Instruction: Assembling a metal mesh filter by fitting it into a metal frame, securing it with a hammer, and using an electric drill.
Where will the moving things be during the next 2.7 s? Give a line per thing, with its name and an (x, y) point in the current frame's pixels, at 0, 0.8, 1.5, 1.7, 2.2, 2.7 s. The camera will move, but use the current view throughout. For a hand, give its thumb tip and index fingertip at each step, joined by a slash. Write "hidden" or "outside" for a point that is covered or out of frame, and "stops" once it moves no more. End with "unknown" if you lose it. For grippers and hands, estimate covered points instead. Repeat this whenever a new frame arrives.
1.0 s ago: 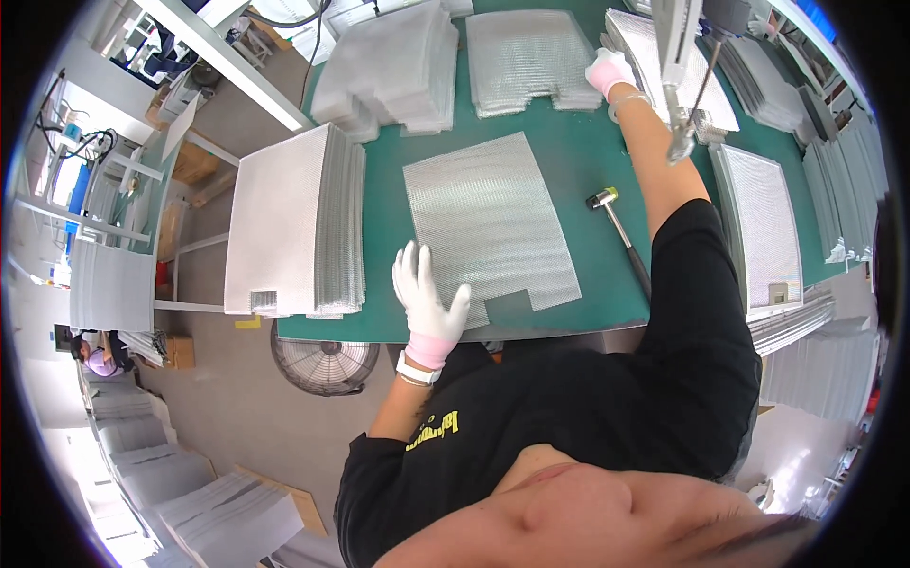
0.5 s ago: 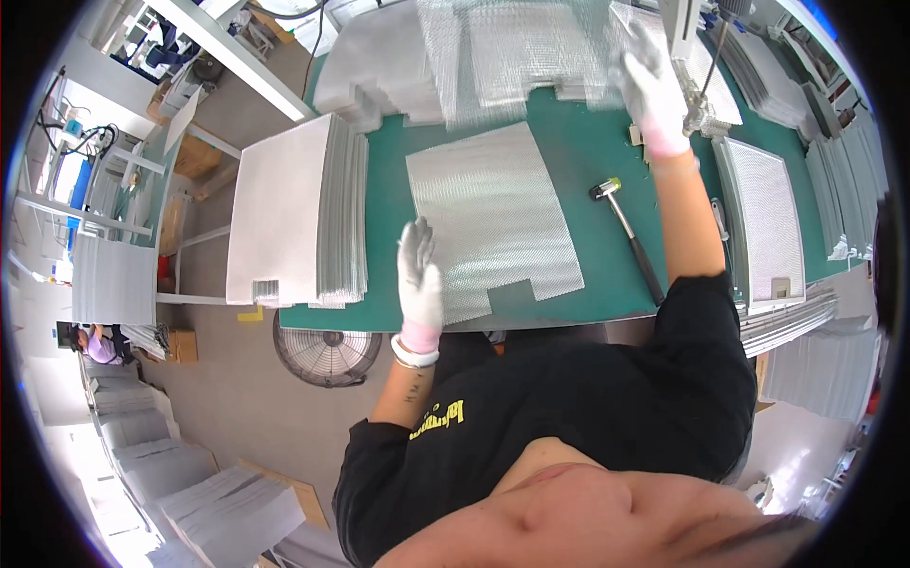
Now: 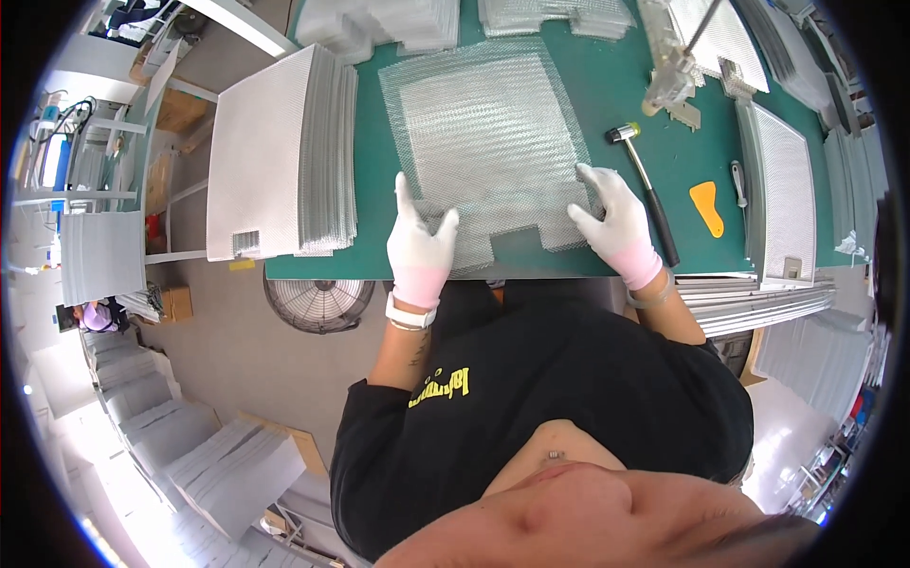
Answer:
notched metal mesh sheet: (486, 142) (490, 153) (475, 163) stops
notched metal mesh sheet: (378, 17) (378, 17) outside outside outside (486, 141)
left hand: (452, 215)/(393, 179) (462, 213)/(420, 174) (471, 202)/(444, 168) (428, 205)/(388, 170) (395, 228)/(373, 193) (455, 220)/(395, 177)
right hand: (575, 208)/(581, 168) (568, 208)/(573, 171) outside outside outside (583, 210)/(588, 169)

